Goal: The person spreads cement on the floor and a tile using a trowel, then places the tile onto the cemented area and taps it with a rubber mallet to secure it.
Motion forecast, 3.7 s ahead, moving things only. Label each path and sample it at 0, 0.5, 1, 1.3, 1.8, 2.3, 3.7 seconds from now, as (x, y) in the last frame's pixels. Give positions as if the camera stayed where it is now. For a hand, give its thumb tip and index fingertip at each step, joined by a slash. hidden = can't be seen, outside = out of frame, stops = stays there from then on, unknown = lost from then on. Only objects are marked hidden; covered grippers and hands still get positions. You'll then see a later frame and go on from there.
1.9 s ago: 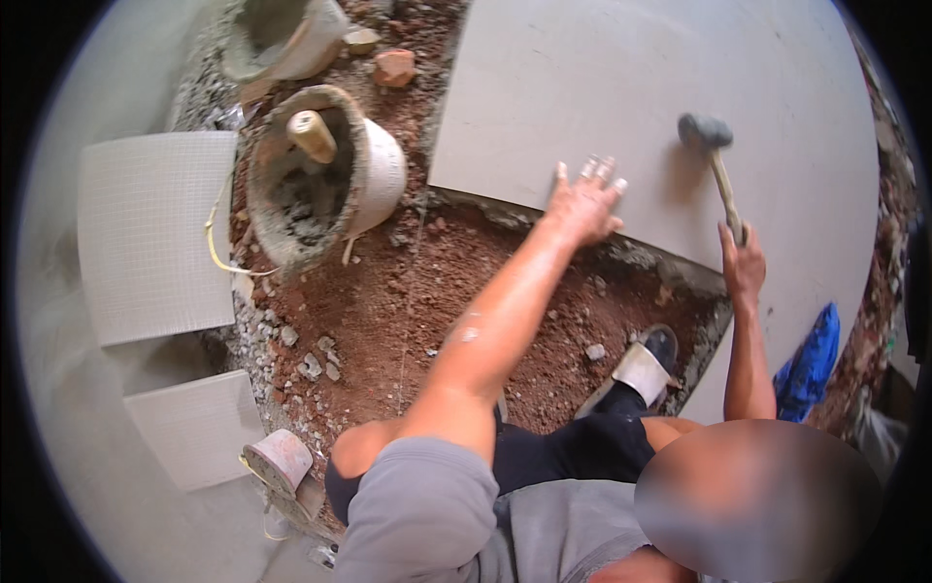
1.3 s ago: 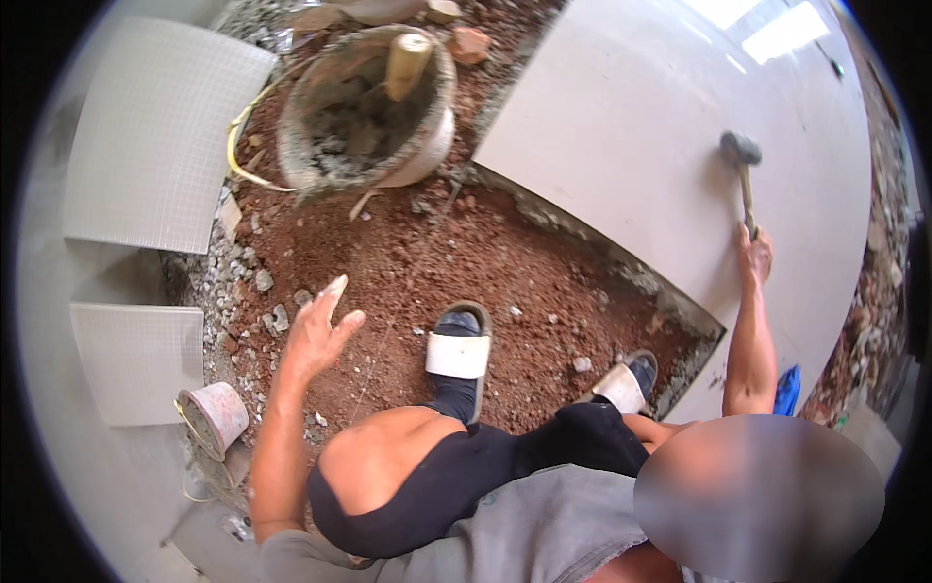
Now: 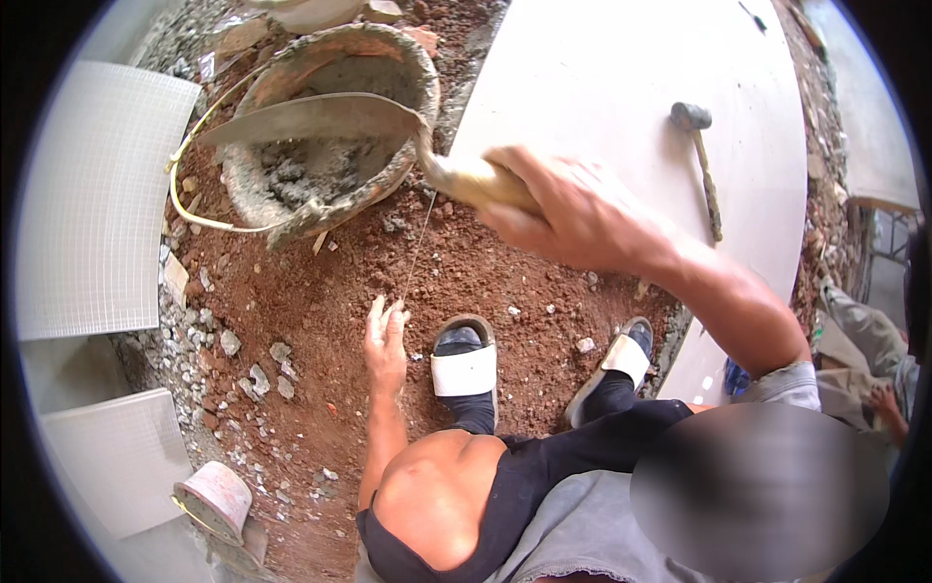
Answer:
steel trowel with wooden handle: (408, 134) (562, 293) (532, 223) (627, 263) (713, 310) (733, 319) (641, 18)
left hand: (390, 311)/(380, 295) (347, 276)/(339, 262) (379, 273)/(369, 258) (376, 272)/(366, 257) (364, 267)/(354, 251) (367, 270)/(355, 252) (331, 253)/(318, 253)
right hand: (502, 215)/(506, 184) (599, 347)/(597, 310) (576, 284)/(570, 244) (654, 310)/(653, 279) (726, 353)/(730, 324) (744, 360)/(747, 332) (664, 72)/(681, 73)

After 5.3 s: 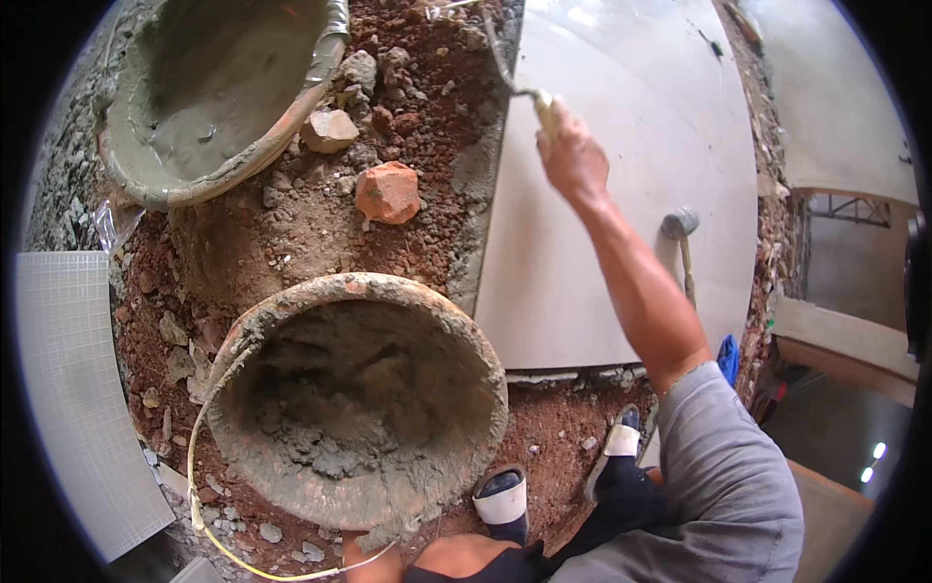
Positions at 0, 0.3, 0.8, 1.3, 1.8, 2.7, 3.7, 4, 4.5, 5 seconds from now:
rubber mallet with wooden handle: (686, 258) (686, 258) (686, 258) (686, 258) (686, 258) (686, 258) (673, 281) (695, 367) (700, 361) (672, 358)
steel trowel with wooden handle: (510, 83) (479, 228) (451, 355) (448, 332) (585, 334) (470, 450) stops
left hand: (364, 488)/(346, 485) (354, 473)/(336, 470) (335, 429)/(316, 428) (307, 430)/(288, 423) (326, 456)/(312, 444) (405, 533)/(421, 472) (583, 334)/(585, 295) (659, 353)/(666, 321) (670, 366)/(673, 332) (579, 277)/(555, 231)
right hand: (541, 135)/(555, 105) (515, 295)/(536, 254) (493, 426)/(512, 384) (497, 399)/(516, 356) (624, 428)/(631, 377) (534, 501)/(519, 468) (662, 324)/(659, 315) (684, 395)/(684, 388) (679, 390)/(674, 388) (665, 394)/(665, 386)

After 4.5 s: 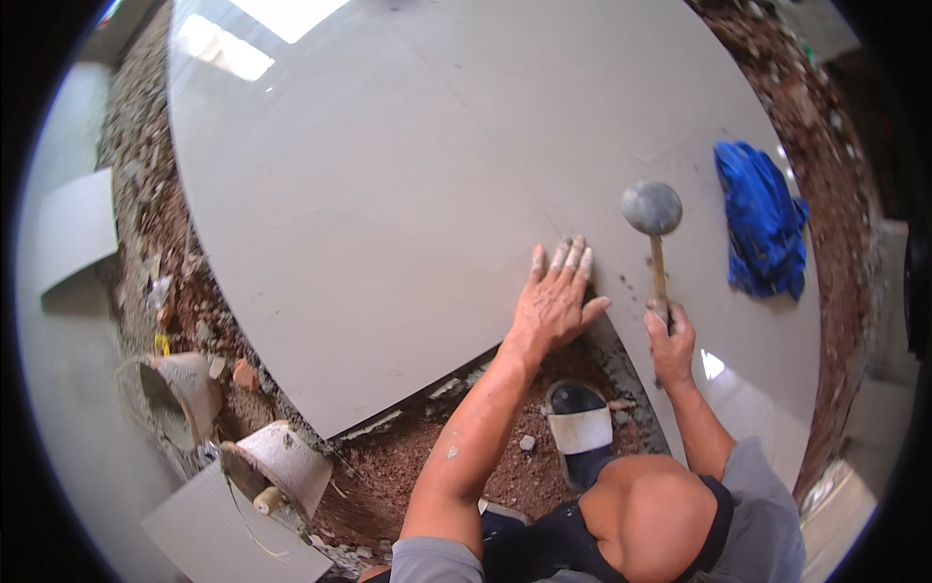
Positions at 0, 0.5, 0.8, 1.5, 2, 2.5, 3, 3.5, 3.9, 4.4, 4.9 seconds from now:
rubber mallet with wooden handle: (657, 251) (553, 308) (591, 211) (667, 179) (665, 179) (651, 175) (460, 159) (548, 154) (641, 177) (582, 208) (321, 294)
left hand: (598, 298)/(574, 243) (372, 314)/(322, 306) (466, 249)/(422, 213) (461, 91)/(427, 72) (483, 130)/(458, 104) (560, 236)/(534, 192) (554, 237)/(535, 199) (566, 244)/(538, 199) (601, 307)/(582, 256) (367, 346)/(305, 352) (378, 337)/(314, 343)
right hand: (648, 316)/(651, 309) (594, 353)/(600, 334) (622, 265)/(635, 252) (672, 236)/(681, 230) (672, 237)/(679, 231) (659, 232)/(669, 222) (518, 194)/(533, 182) (587, 210)/(598, 199) (652, 237)/(658, 238) (612, 263)/(616, 255) (397, 306)/(389, 279)

